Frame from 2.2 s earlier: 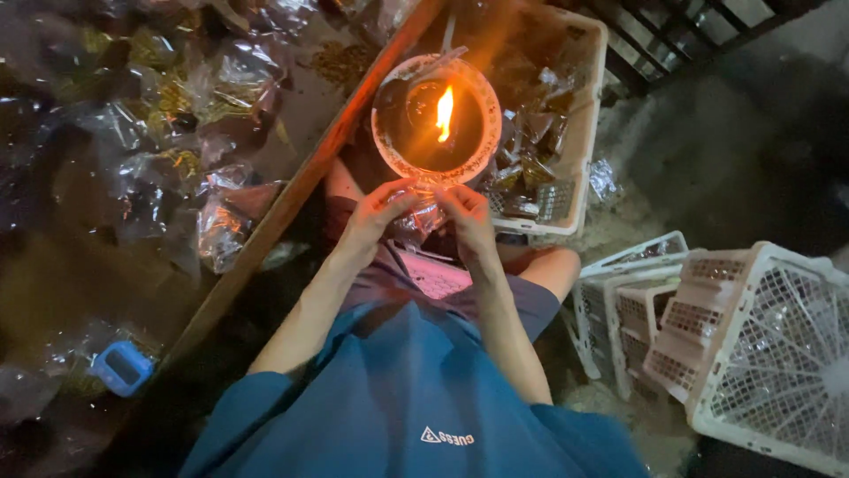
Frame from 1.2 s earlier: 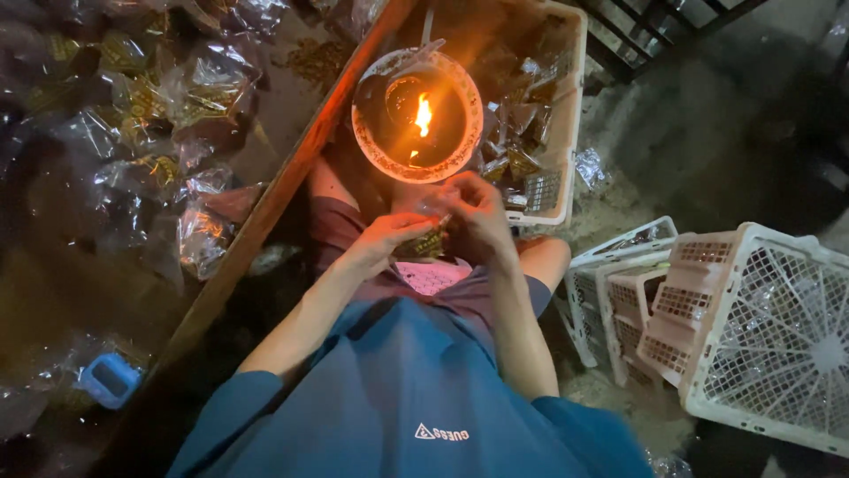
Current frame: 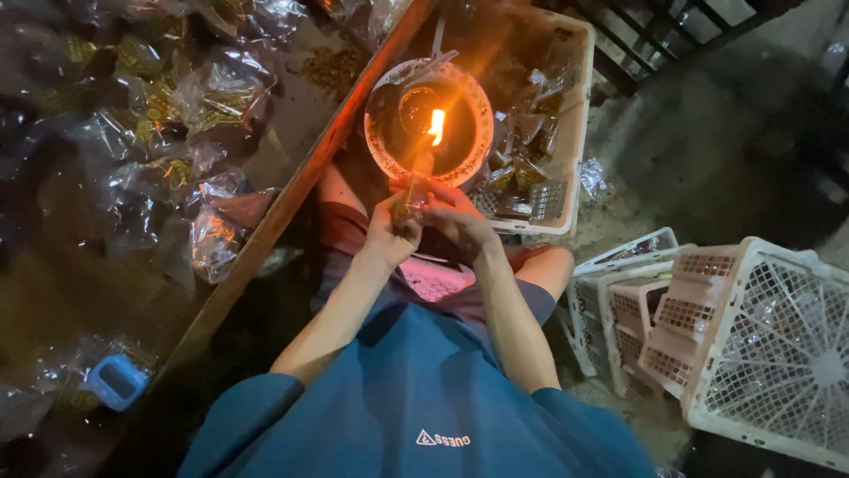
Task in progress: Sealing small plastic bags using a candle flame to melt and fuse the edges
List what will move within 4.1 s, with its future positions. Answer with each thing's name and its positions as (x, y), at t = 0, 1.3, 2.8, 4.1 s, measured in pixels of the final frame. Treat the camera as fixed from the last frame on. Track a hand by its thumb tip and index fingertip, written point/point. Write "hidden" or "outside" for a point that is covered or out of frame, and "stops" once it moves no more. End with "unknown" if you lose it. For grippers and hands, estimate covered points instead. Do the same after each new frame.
small clear plastic packet with yellow print: hidden (222, 78) (434, 215) (423, 196)
left hand: (406, 190)/(411, 193) (247, 107)/(232, 73) (431, 214)/(435, 217) (394, 199)/(424, 216)
right hand: (427, 198)/(407, 181) (504, 201)/(501, 178) (434, 214)/(439, 204) (435, 155)/(429, 158)

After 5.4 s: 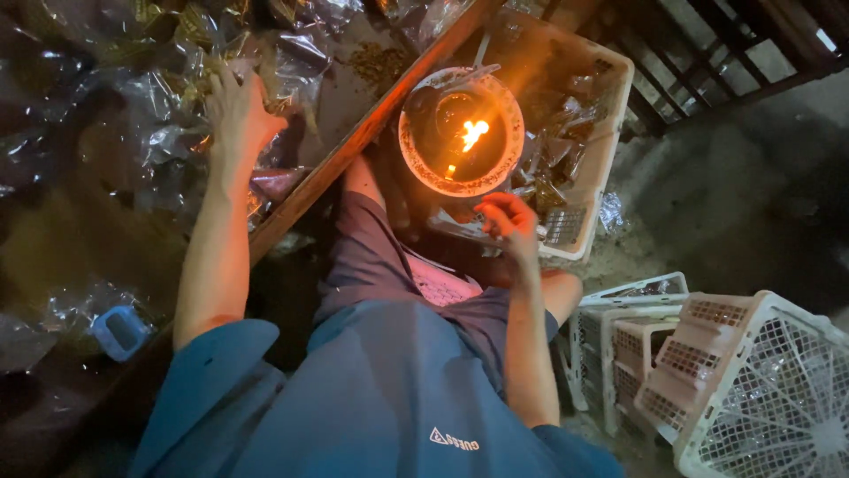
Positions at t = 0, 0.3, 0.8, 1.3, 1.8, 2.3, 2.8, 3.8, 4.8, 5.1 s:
small clear plastic packet with yellow print: (255, 82) (342, 140) (444, 193) (452, 244) (450, 222) (449, 203) (451, 205) hidden hidden hidden
small clear plastic packet with yellow print: hidden hidden (294, 72) (294, 72) (294, 72) (294, 72) (294, 72) (388, 146) (470, 235) (459, 249)
left hand: (283, 122)/(257, 91) (335, 104)/(326, 118) (445, 174)/(430, 201) (459, 243)/(452, 252) (452, 224)/(454, 208) (441, 189)/(449, 200) (435, 186)/(447, 189) (400, 163)/(398, 167) (458, 229)/(459, 229) (457, 241)/(458, 239)
right hand: (490, 212)/(488, 200) (431, 216)/(438, 195) (460, 194)/(467, 194) (461, 190)/(465, 213) (479, 221)/(475, 213) (460, 185)/(454, 185) (452, 189)/(473, 163) (440, 214)/(469, 168) (505, 208)/(520, 205) (489, 239)/(479, 221)

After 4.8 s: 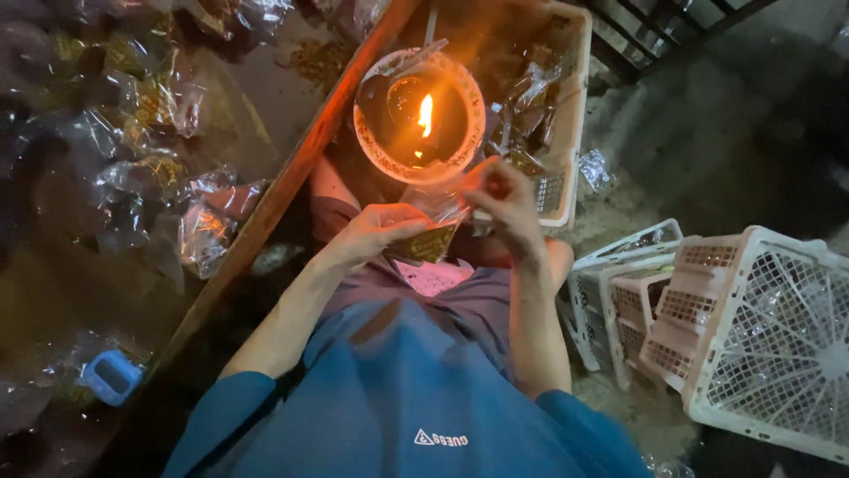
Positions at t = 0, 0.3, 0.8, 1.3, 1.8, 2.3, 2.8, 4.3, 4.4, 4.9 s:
small clear plastic packet with yellow print: (430, 226) (418, 242) (414, 200) (421, 173) (439, 197) hidden hidden hidden hidden hidden
small clear plastic packet with yellow print: hidden hidden hidden hidden hidden (243, 12) (409, 222) (448, 220) (442, 218) (423, 209)
left hand: (422, 221)/(424, 221) (423, 234)/(424, 230) (405, 189)/(409, 193) (402, 187)/(416, 203) (403, 158)/(395, 151) (255, 15)/outside (406, 215)/(401, 208) (445, 235)/(449, 236) (431, 231)/(435, 229) (418, 204)/(419, 189)
right hand: (463, 192)/(478, 186) (450, 226)/(437, 210) (439, 190)/(435, 173) (421, 145)/(419, 151) (458, 178)/(461, 181) (517, 212)/(517, 195) (427, 215)/(428, 206) (465, 160)/(464, 160) (477, 172)/(478, 159) (449, 191)/(462, 197)

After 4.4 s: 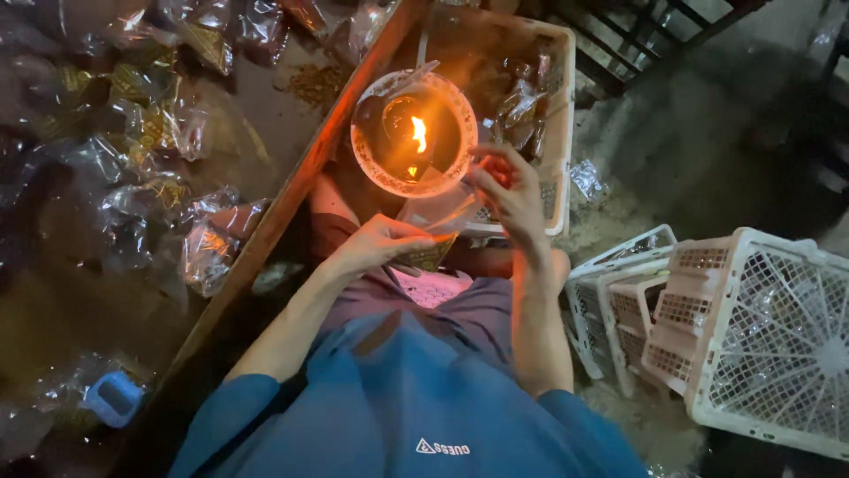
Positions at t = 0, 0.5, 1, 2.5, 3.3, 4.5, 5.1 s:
small clear plastic packet with yellow print: (435, 228) (416, 220) (423, 203) hidden hidden hidden hidden
small clear plastic packet with yellow print: (207, 40) (207, 40) (207, 40) (295, 118) (423, 205) (436, 221) (425, 229)
left hand: (425, 241)/(430, 240) (412, 215)/(412, 201) (402, 209)/(424, 222) (288, 135)/(296, 106) (411, 201)/(407, 184) (438, 217)/(427, 206) (426, 237)/(427, 224)
right hand: (467, 182)/(468, 169) (441, 201)/(454, 207) (423, 169)/(415, 171) (432, 238)/(426, 226) (443, 195)/(454, 189) (465, 177)/(460, 188) (467, 196)/(469, 190)

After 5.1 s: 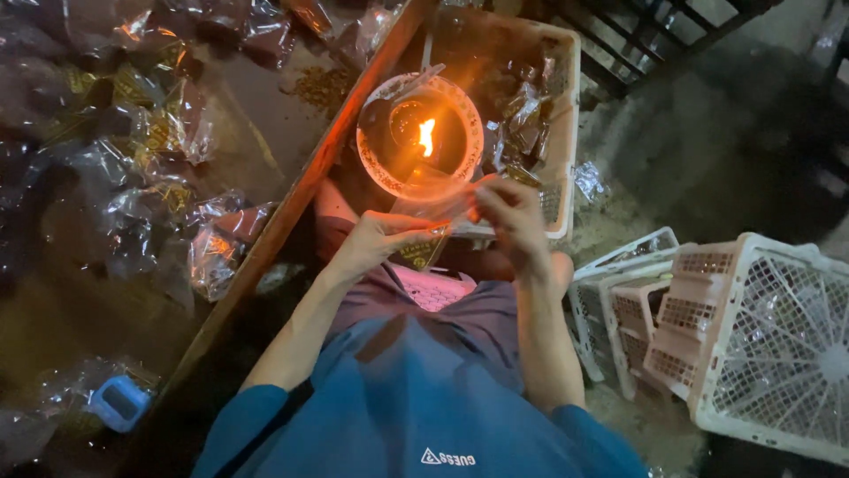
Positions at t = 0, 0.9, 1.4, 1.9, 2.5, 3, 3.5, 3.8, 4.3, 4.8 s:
small clear plastic packet with yellow print: (427, 232) (417, 211) (417, 212) (533, 148) hidden hidden hidden hidden hidden hidden
small clear plastic packet with yellow print: hidden hidden hidden (366, 32) (406, 200) (436, 241) (441, 244) (438, 273) (424, 228) (435, 200)
left hand: (428, 239)/(429, 227) (407, 209)/(416, 214) (403, 195)/(413, 195) (379, 63)/(347, 32) (382, 183)/(380, 189) (427, 235)/(430, 250) (437, 231)/(440, 239) (445, 271)/(447, 261) (416, 214)/(417, 206) (409, 223)/(440, 245)
right hand: (470, 198)/(472, 192) (426, 191)/(416, 192) (415, 202)/(425, 176) (535, 189)/(554, 168) (421, 220)/(432, 216) (452, 194)/(453, 207) (471, 186)/(472, 196) (482, 257)/(471, 254) (459, 210)/(464, 201) (441, 168)/(442, 181)

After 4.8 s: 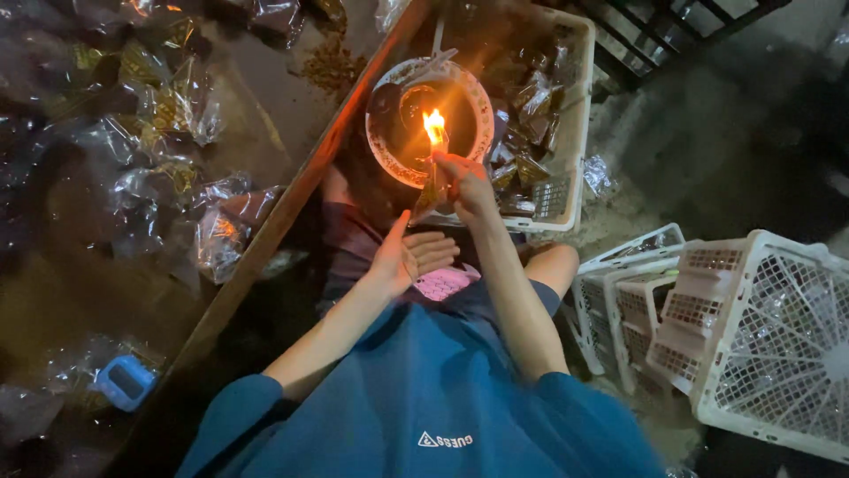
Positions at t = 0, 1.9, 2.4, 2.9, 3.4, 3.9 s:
small clear plastic packet with yellow print: hidden hidden hidden hidden (217, 162) (271, 193)
heap of clear plastic packets: (135, 130) (135, 130) (195, 121) (259, 131) (229, 153) (229, 153)
right hand: (439, 154)/(440, 167) (549, 368)/(546, 368) (558, 338)/(564, 333) (558, 326)/(562, 324) (421, 263)/(416, 244) (419, 255)/(421, 222)

